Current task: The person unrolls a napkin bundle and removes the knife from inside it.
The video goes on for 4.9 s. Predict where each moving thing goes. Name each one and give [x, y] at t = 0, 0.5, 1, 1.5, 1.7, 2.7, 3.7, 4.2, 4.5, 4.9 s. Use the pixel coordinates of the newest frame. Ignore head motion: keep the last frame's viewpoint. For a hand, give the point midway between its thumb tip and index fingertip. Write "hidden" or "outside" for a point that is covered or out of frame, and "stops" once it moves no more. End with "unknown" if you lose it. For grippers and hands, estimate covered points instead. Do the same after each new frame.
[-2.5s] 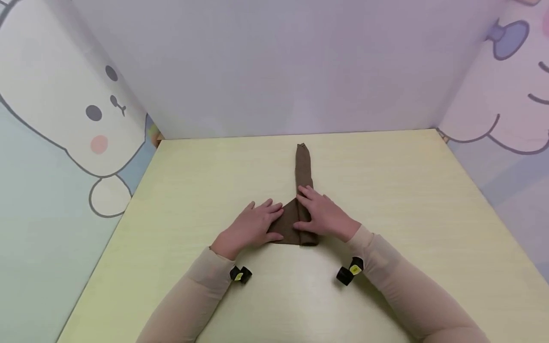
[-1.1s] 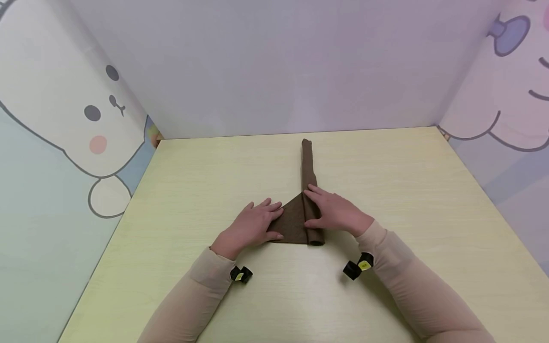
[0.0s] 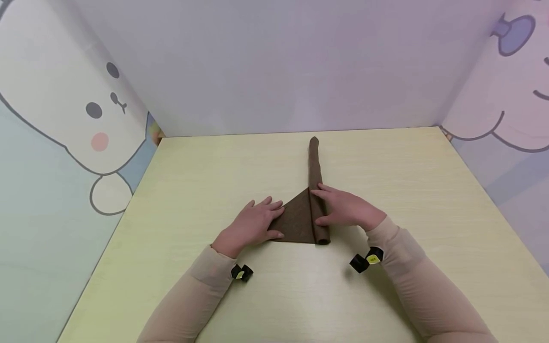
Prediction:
left hand: [284, 224] [283, 224] [282, 224] [300, 227] [305, 224] unknown
right hand: [316, 207] [320, 206] [326, 206] [316, 195] [313, 195] [313, 198] [313, 197] [314, 197] stops

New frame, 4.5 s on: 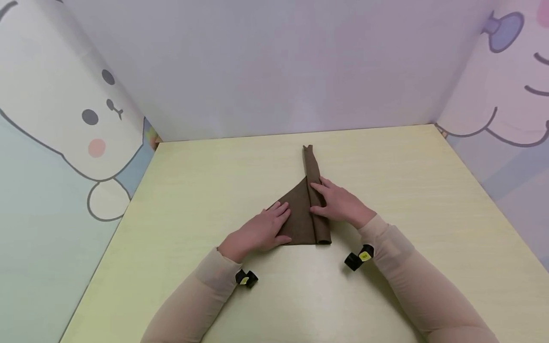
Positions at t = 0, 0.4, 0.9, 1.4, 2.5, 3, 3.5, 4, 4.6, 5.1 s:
right hand: [313, 197] [314, 197] [317, 197] [319, 197] [323, 197] [326, 196] [326, 196] [308, 198] unknown

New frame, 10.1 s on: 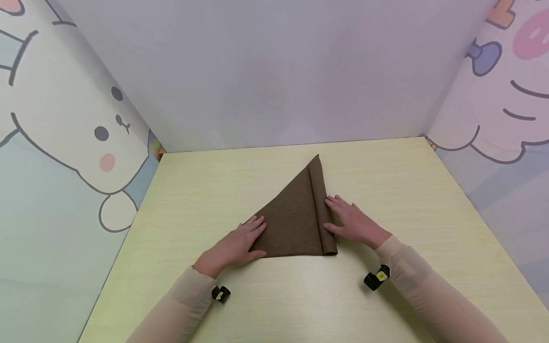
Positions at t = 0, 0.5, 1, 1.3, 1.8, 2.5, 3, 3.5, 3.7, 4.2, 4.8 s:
brown cloth napkin: [294, 218] [293, 219] [293, 218] [293, 218] [290, 218] [285, 219] [284, 219] [283, 219] stops
right hand: [327, 214] [323, 214] [305, 218] stops

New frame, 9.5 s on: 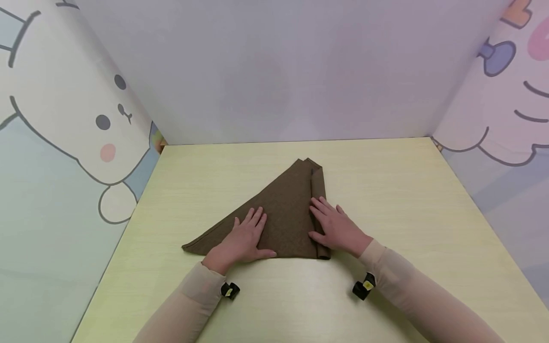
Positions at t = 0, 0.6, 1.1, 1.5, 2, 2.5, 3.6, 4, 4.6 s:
brown cloth napkin: hidden [281, 216] [282, 216] [283, 217] [283, 216] [282, 216] [275, 217] [271, 216] [267, 215]

